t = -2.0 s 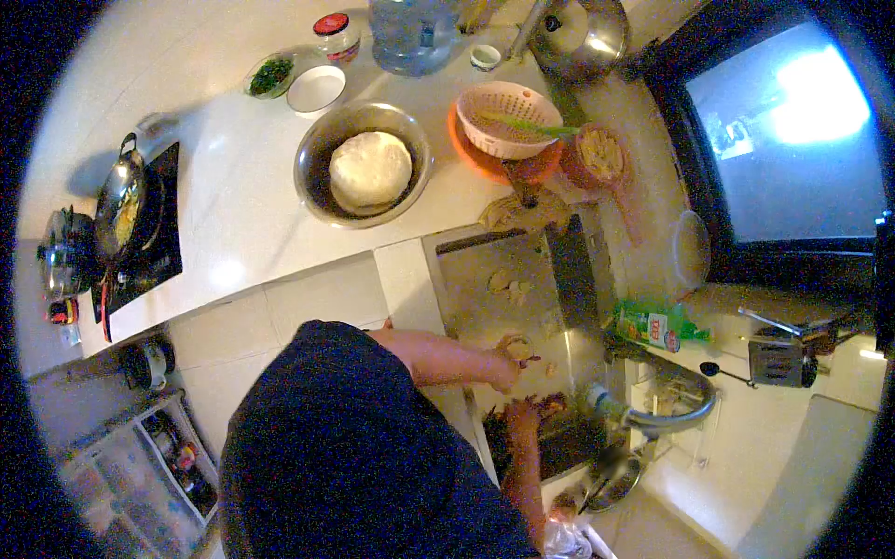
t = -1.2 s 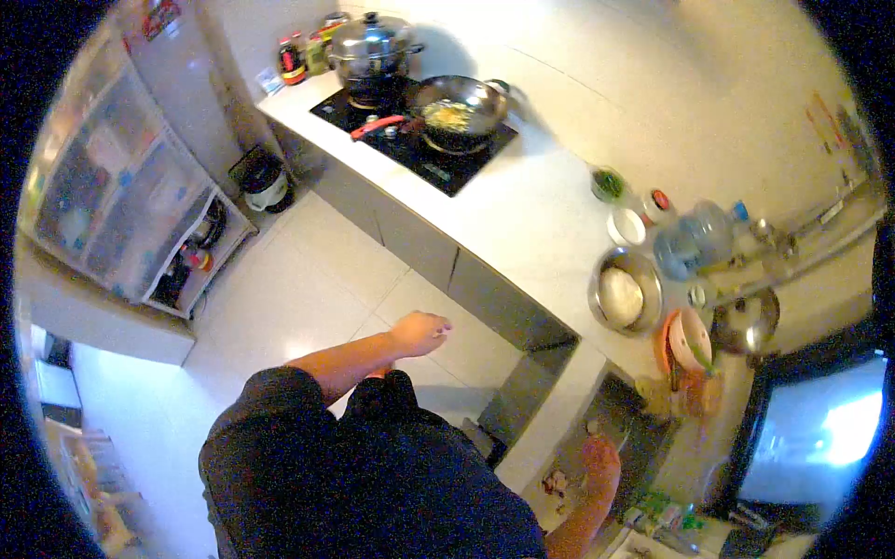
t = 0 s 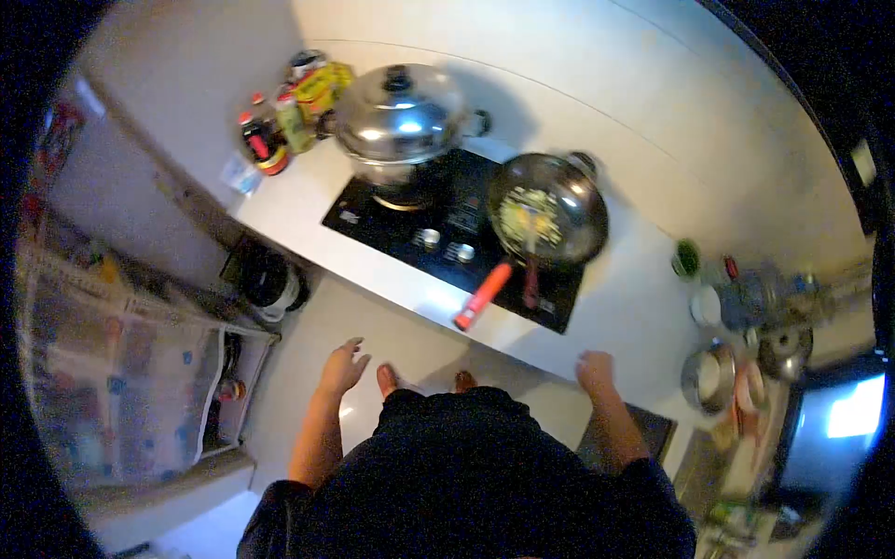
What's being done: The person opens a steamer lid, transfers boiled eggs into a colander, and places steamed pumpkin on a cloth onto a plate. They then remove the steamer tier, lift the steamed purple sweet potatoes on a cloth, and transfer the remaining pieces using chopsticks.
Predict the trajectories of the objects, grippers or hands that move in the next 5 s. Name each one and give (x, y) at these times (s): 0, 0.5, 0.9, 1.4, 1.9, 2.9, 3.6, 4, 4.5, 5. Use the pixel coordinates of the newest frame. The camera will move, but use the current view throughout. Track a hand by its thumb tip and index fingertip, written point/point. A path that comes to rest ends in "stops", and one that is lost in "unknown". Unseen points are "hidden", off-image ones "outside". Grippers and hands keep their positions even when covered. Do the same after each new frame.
steel steamer lid: (400, 109) (400, 109) (390, 114) (395, 110) (429, 53) (570, 139) (659, 395) (641, 378) (620, 365) (633, 376)
left hand: (364, 356)/(355, 339) (287, 304)/(284, 288) (261, 320)/(257, 310) (269, 322)/(266, 315) (274, 308)/(272, 300) (352, 264)/(352, 257) (434, 231)/(436, 232) (423, 234)/(431, 224) (359, 266)/(364, 255) (369, 265)/(373, 259)
right hand: (571, 360)/(574, 356) (495, 191)/(503, 184) (375, 76)/(389, 63) (379, 68)/(389, 60) (424, 13)/(440, 7) (571, 131)/(573, 133) (669, 424)/(661, 419) (648, 398)/(647, 398) (648, 383)/(654, 387) (626, 399)/(614, 390)

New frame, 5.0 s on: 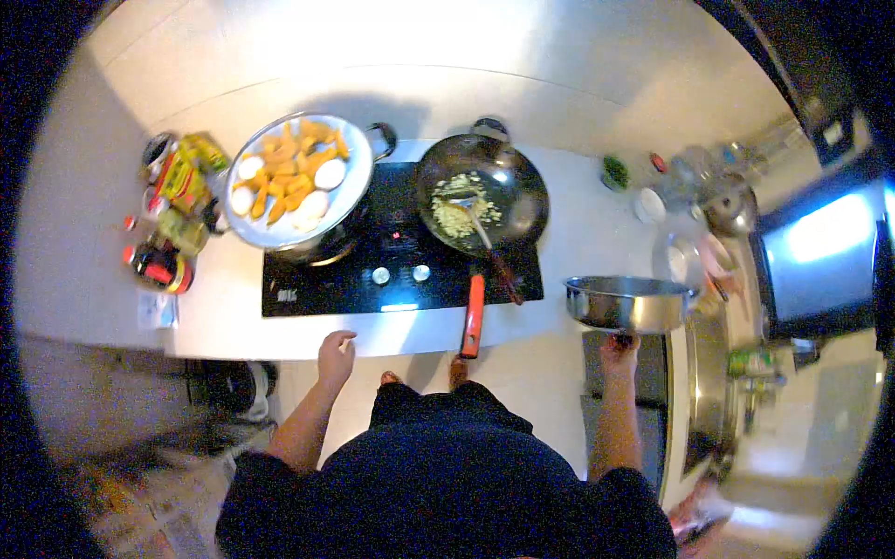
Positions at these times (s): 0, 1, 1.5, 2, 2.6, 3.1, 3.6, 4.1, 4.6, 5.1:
steel steamer lid: (628, 303) (611, 277) (514, 413) (288, 415) (203, 301) (193, 298) (214, 278) stops
left hand: (351, 343)/(353, 335) (412, 483)/(412, 484) (364, 513)/(360, 510) (333, 525)/(334, 525) (290, 511)/(292, 510) (233, 484)/(235, 483) (234, 479)/(235, 477) (237, 478)/(239, 477) (236, 463)/(237, 461) (228, 425)/(230, 426)
right hand: (638, 331)/(625, 329) (614, 303)/(604, 303) (535, 421)/(526, 429) (316, 415)/(302, 408) (226, 313)/(221, 317) (221, 295)/(218, 294) (239, 293)/(237, 289) (245, 300)/(247, 295) (260, 328)/(260, 322) (381, 434)/(393, 426)

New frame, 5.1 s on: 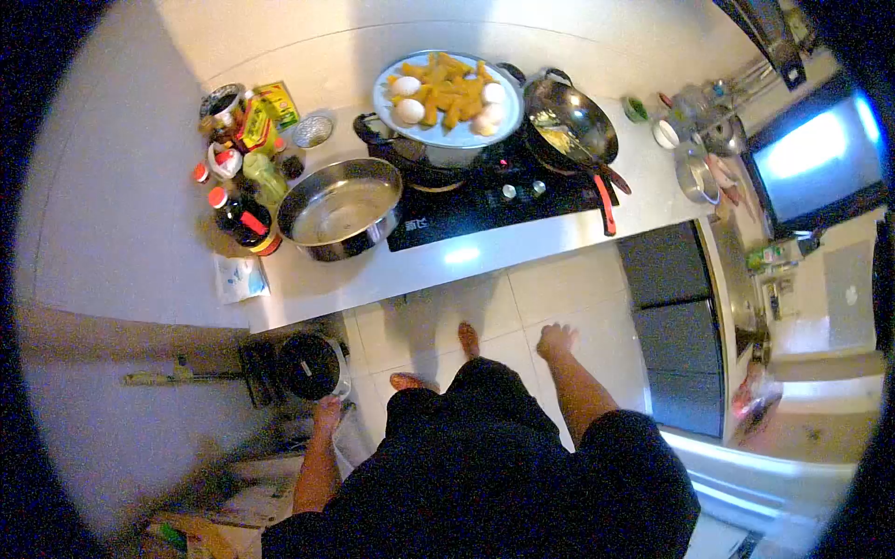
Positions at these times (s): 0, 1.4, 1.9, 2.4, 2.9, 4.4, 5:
dark cabinet door: hidden hidden hidden hidden (614, 267) (667, 275) (669, 271)
left hand: (337, 402)/(338, 403) (466, 409)/(457, 411) (484, 357)/(473, 355) (416, 425)/(410, 422) (472, 362)/(470, 361) (560, 249)/(556, 253) (562, 225)/(560, 227)
right hand: (526, 344)/(532, 335) (593, 245)/(580, 245) (604, 241)/(584, 237) (602, 242)/(584, 234) (582, 288)/(584, 291) (644, 305)/(648, 301) (648, 303)/(652, 299)

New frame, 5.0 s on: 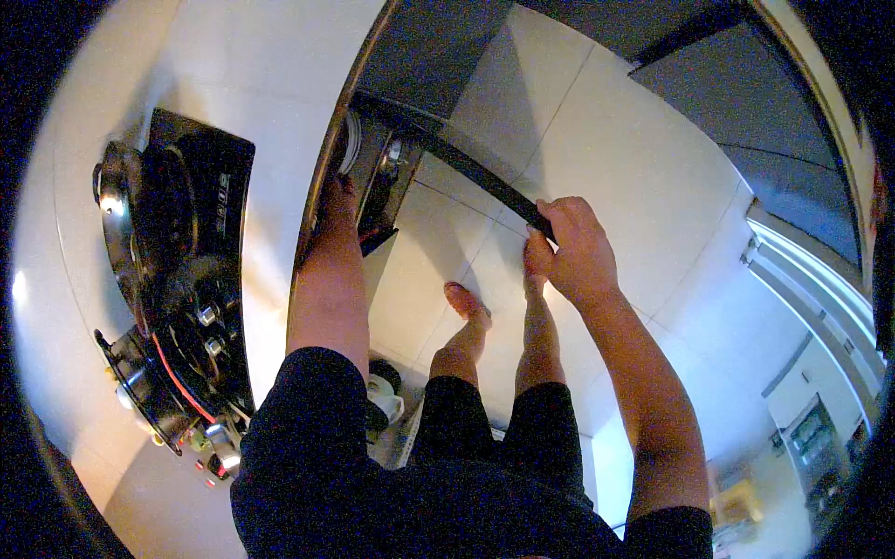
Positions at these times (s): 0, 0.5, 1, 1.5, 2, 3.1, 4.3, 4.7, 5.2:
white plate: hidden hidden (367, 339) (359, 498) (771, 408) (217, 68) (95, 458) stops
dark cabinet door: (468, 165) (417, 183) (356, 284) (229, 456) (229, 456) hidden hidden hidden hidden
white steamer cloth with pumpkin pieces: (137, 406) (137, 406) (137, 406) (137, 406) (137, 406) (137, 406) (135, 422) stops
left hand: (327, 173)/(334, 169) (326, 177)/(333, 172) (370, 381)/(379, 368) (343, 510)/(358, 499) (326, 502)/(332, 484) (221, 507)/(220, 502) (151, 459)/(151, 458) (146, 465)/(147, 465) (153, 469)/(152, 470)
right hand: (538, 232)/(546, 207) (531, 236)/(539, 215) (482, 290)/(493, 273) (467, 459)/(461, 417) (756, 294)/(730, 229) (283, 67)/(297, 64) (94, 409)/(83, 388) (123, 431)/(119, 422) (115, 421)/(114, 417)

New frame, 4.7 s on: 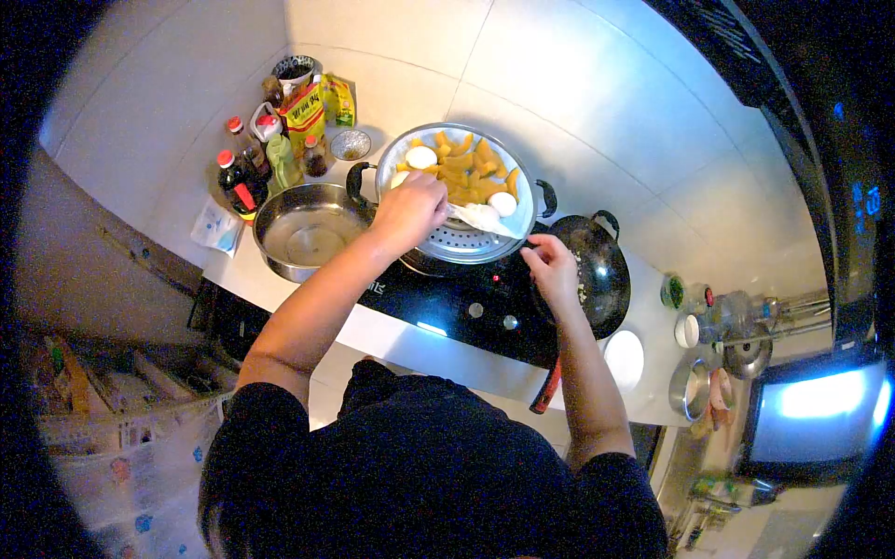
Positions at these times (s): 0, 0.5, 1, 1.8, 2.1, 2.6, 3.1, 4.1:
white steamer cloth with pumpkin pieces: (464, 176) (453, 174) (453, 184) (451, 187) (452, 186) (455, 193) (453, 195) (464, 184)
white egg: (502, 204) (499, 188) (502, 210) (488, 208) (483, 215) (486, 220) stops
left hand: (442, 205)/(436, 201) (433, 217)/(428, 210) (428, 226)/(428, 218) (428, 219)/(424, 213) (433, 212)/(428, 207) (427, 218)/(429, 212) (426, 242)/(424, 233) (419, 258)/(427, 242)
right hand: (529, 252)/(532, 243) (522, 214)/(522, 209) (518, 200)/(527, 199) (511, 191)/(514, 186) (496, 203)/(499, 197) (510, 211)/(512, 207) (522, 229)/(523, 223) (582, 364)/(586, 359)

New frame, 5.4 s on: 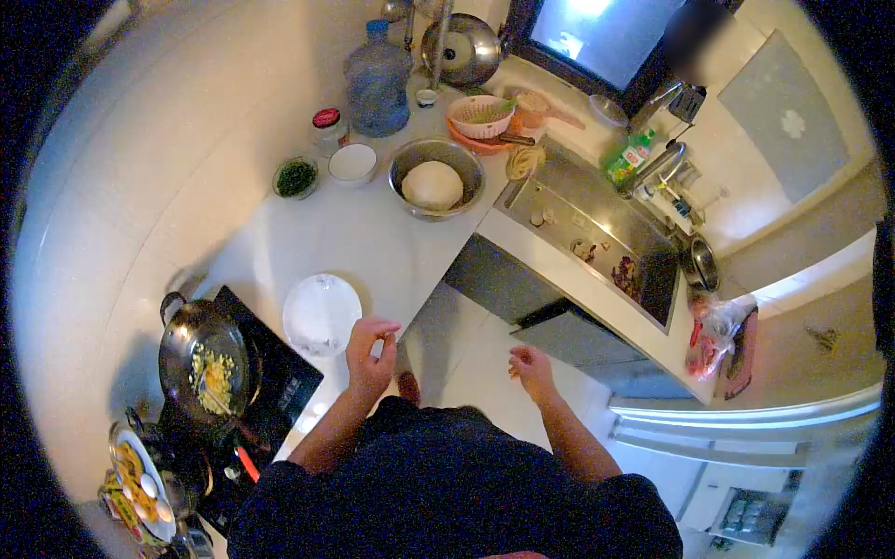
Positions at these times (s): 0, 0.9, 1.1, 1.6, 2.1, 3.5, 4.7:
pink plastic colander: (480, 116) (480, 116) (483, 109) (476, 157) (430, 185) (381, 458) (224, 551)
green scallion stalk: (491, 115) (491, 115) (492, 106) (490, 143) (455, 116) hidden hidden
left hand: (390, 335)/(394, 328) (455, 213)/(457, 202) (457, 201)/(457, 191) (470, 179)/(443, 168) (425, 208)/(395, 206) (429, 490)/(397, 503) outside
right hand: (512, 360)/(511, 355) (503, 114)/(504, 120) (503, 116)/(506, 117) (526, 146)/(525, 136) (481, 128)/(475, 121) (330, 320)/(315, 313) (150, 511)/(138, 505)

